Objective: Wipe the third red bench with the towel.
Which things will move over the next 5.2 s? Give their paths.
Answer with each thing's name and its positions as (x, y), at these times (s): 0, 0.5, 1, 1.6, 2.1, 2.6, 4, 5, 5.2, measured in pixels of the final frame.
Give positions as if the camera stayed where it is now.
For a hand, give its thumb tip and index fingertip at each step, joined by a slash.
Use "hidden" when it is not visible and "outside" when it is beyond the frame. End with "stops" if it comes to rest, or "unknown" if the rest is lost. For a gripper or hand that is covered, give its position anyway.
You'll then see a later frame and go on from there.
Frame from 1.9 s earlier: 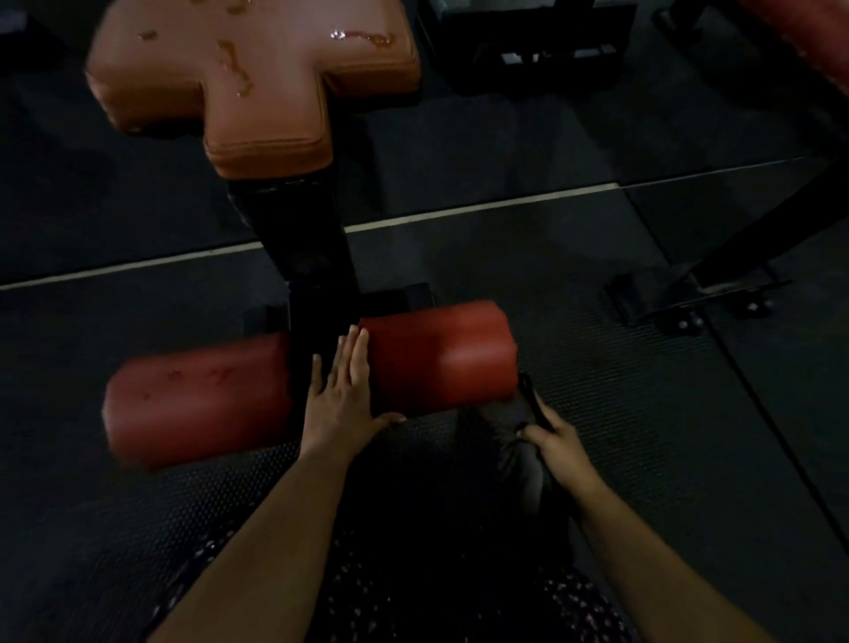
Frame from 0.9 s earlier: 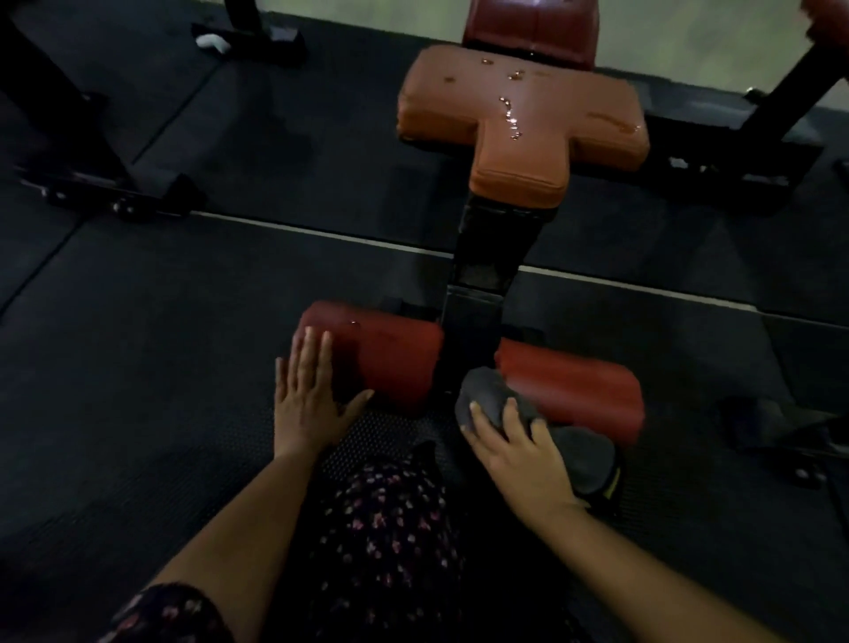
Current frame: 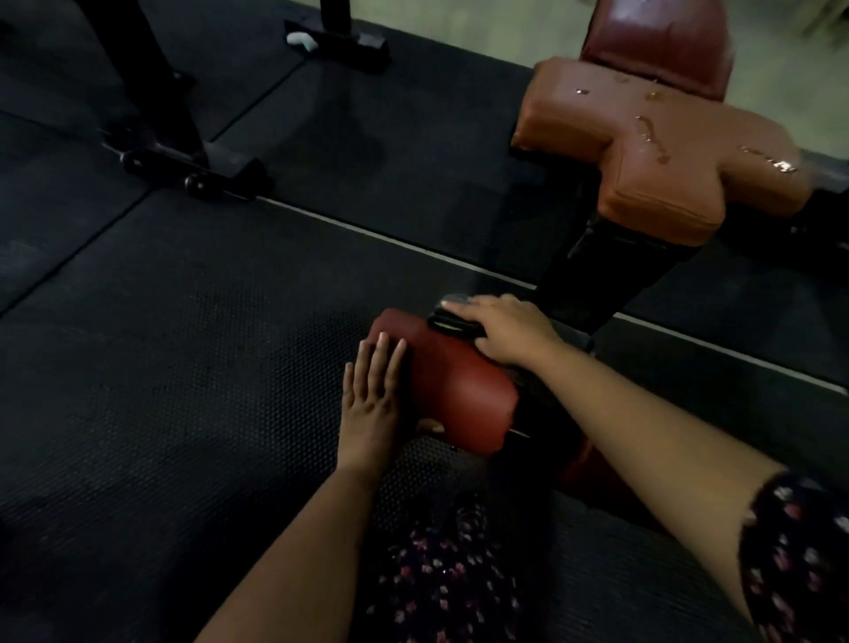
gray towel with yellow trim: (484, 329) (498, 340) (449, 326) (562, 397) (428, 341) (532, 449) (532, 466) (364, 312) (360, 324)
left hand: (445, 418)/(395, 341) (436, 418)/(393, 346) (390, 417)/(373, 365) (403, 422)/(386, 334) (359, 406)/(352, 343) (419, 356)/(447, 326) (405, 363)/(418, 335) (413, 415)/(423, 384) (412, 417)/(421, 384)
right hand: (477, 332)/(442, 295) (510, 366)/(462, 324) (444, 331)/(407, 293) (554, 450)/(505, 378) (401, 361)/(370, 336) (489, 462)/(457, 431) (499, 503)/(497, 484) (363, 327)/(322, 334) (353, 366)/(327, 386)

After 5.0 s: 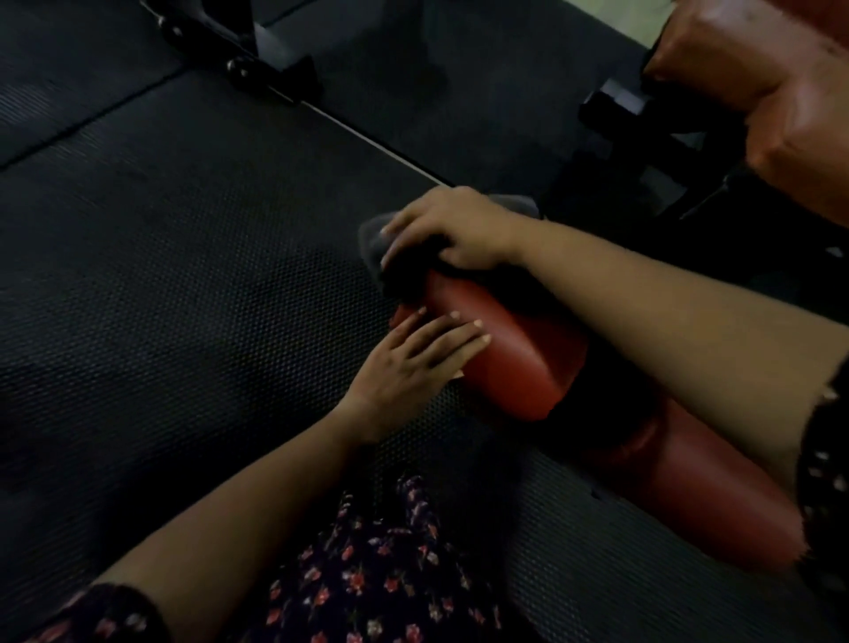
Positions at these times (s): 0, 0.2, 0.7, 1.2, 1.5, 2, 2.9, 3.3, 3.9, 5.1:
gray towel with yellow trim: (431, 232) (424, 245) (558, 287) (601, 316) (613, 349) (836, 535) hidden hidden hidden outside
left hand: (458, 361)/(479, 328) (456, 363)/(477, 328) (493, 318)/(504, 275) (512, 307)/(542, 264) (514, 311)/(524, 275) (576, 353)/(580, 281) unknown
right hand: (427, 250)/(378, 249) (405, 292)/(372, 308) (550, 287)/(523, 254) (582, 320)/(581, 272) (572, 365)/(611, 322) (768, 481)/(733, 368) unknown

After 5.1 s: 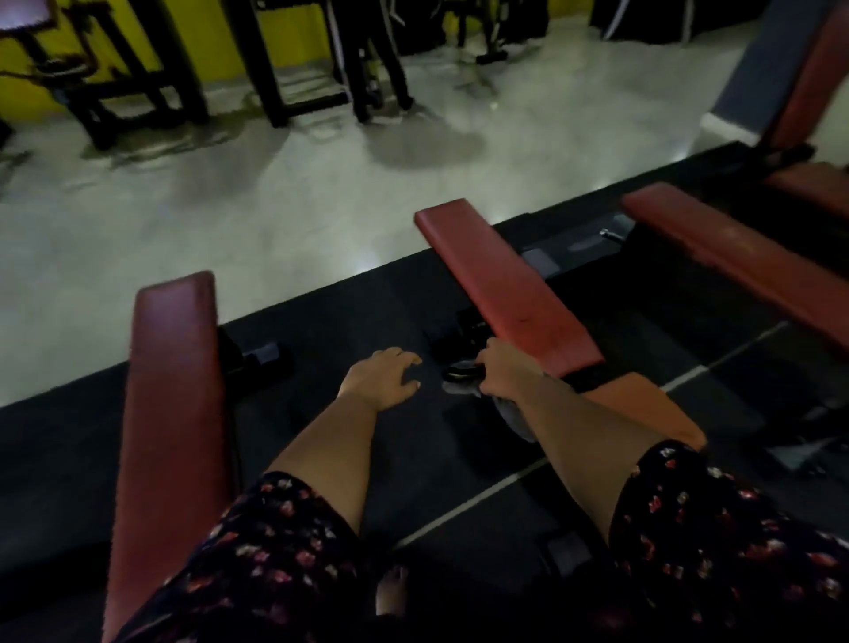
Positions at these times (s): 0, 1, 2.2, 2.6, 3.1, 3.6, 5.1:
gray towel with yellow trim: (488, 392) (670, 383) (630, 462) (671, 510) (695, 504) (614, 523) (677, 497)
left hand: (418, 381)/(420, 357) (594, 317)/(611, 308) (643, 391)/(667, 400) (664, 427)/(692, 431) (645, 431)/(676, 432) (648, 423)/(673, 429) (638, 419)/(668, 423)
right hand: (482, 388)/(484, 364) (661, 368)/(669, 357) (635, 455)/(672, 472) (655, 494)/(702, 498) (679, 473)/(707, 463) (598, 510)/(644, 508) (655, 476)/(678, 463)

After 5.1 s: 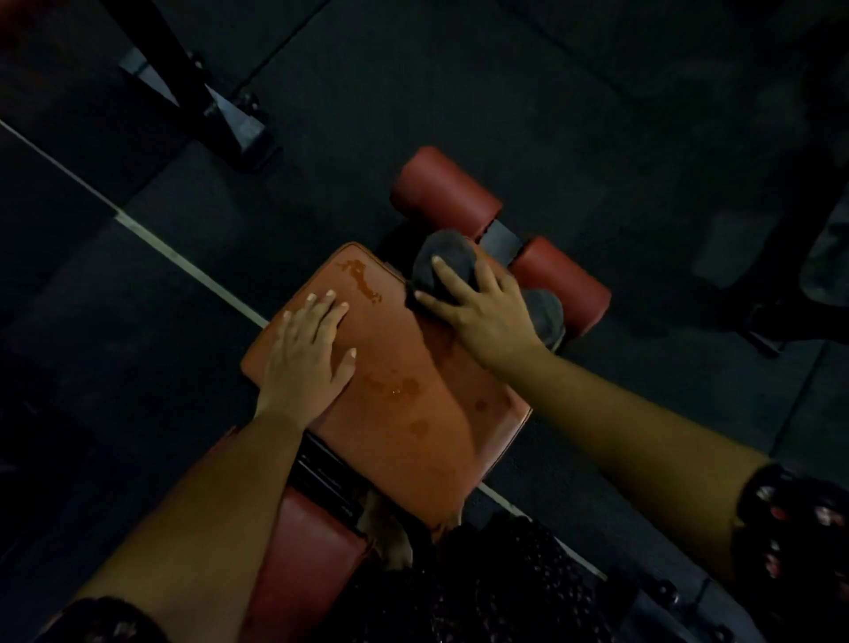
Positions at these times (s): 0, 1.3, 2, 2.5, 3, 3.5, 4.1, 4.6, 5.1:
gray towel with yellow trim: (484, 289) (375, 274) (360, 281) (318, 362) (404, 309) (341, 402) (466, 326) (373, 432) (500, 354)
left hand: (350, 350)/(339, 302) (327, 402)/(276, 378) (282, 468)/(210, 450) (283, 482)/(220, 453) (301, 495)/(237, 474) (305, 504)/(249, 484) (325, 526)/(274, 498) (338, 534)/(279, 510) (369, 534)/(308, 515)
right hand: (455, 319)/(421, 288) (359, 293)/(308, 241) (338, 314)/(283, 316) (277, 374)/(240, 338) (392, 325)/(336, 304) (308, 428)/(261, 401) (449, 331)/(405, 297) (344, 459)/(301, 426) (492, 372)/(443, 338)

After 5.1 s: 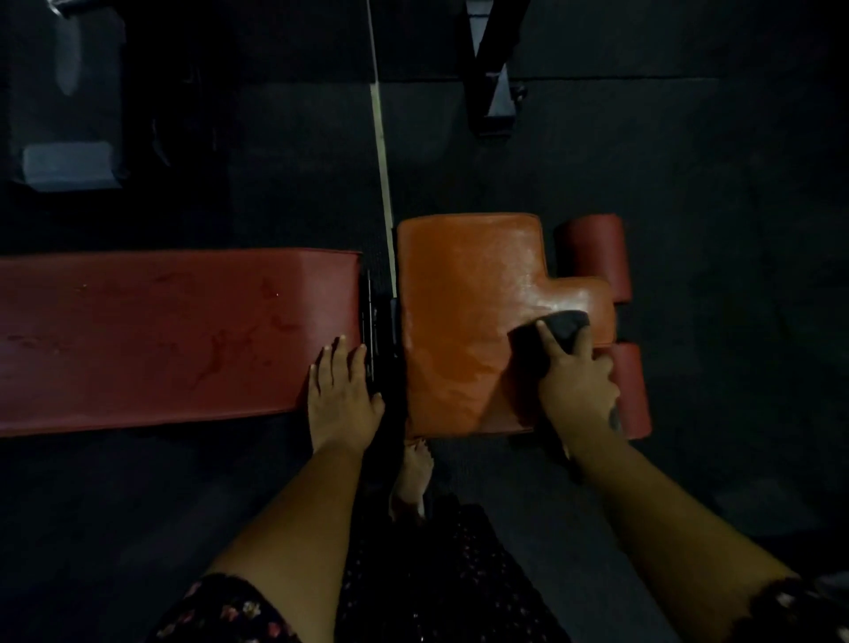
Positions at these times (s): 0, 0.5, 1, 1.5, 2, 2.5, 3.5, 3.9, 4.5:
gray towel with yellow trim: (570, 365) (450, 381) (544, 398) (480, 402) (465, 427) (544, 453) (599, 465) (568, 419) (565, 458)
left hand: (376, 392)/(355, 343) (354, 403)/(345, 341) (351, 392)/(329, 339) (347, 396)/(335, 347) (349, 421)/(349, 369) (359, 430)/(362, 385) (484, 407)/(489, 358) (531, 381)/(544, 341) (529, 383)/(540, 344)
right hand: (553, 372)/(543, 321) (409, 376)/(402, 335) (518, 397)/(500, 354) (453, 411)/(461, 357) (443, 438)/(421, 406) (520, 456)/(537, 400) (583, 471)/(592, 411) (560, 402)/(571, 357) (557, 435)/(573, 389)

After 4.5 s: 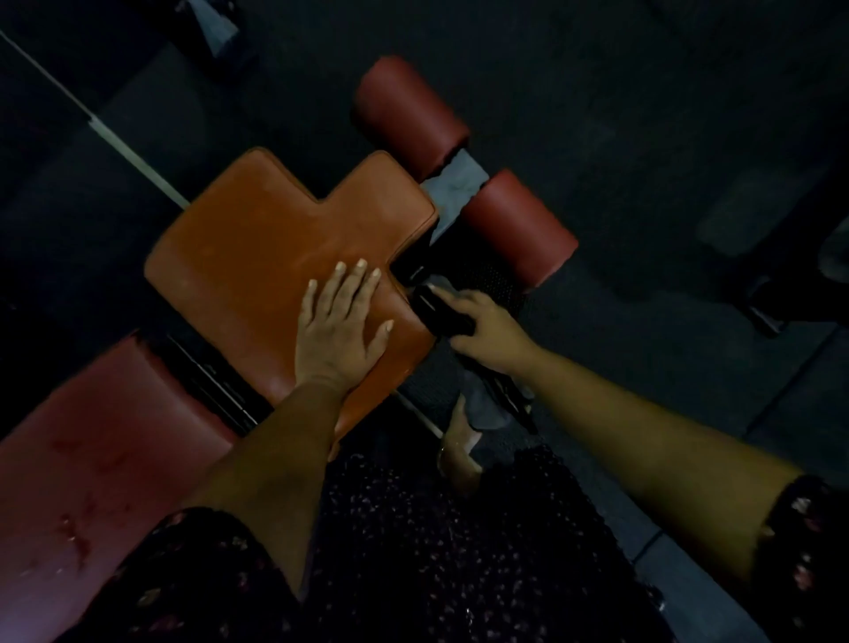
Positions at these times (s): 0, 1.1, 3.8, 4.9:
gray towel with yellow trim: (475, 355) (395, 412) (452, 213) (385, 142)
left hand: (384, 318)/(369, 271) (364, 362)/(372, 316) (340, 227)/(312, 195) (303, 262)/(259, 234)
right hand: (453, 341)/(439, 285) (406, 384)/(447, 359) (433, 178)/(428, 142) (337, 173)/(311, 167)

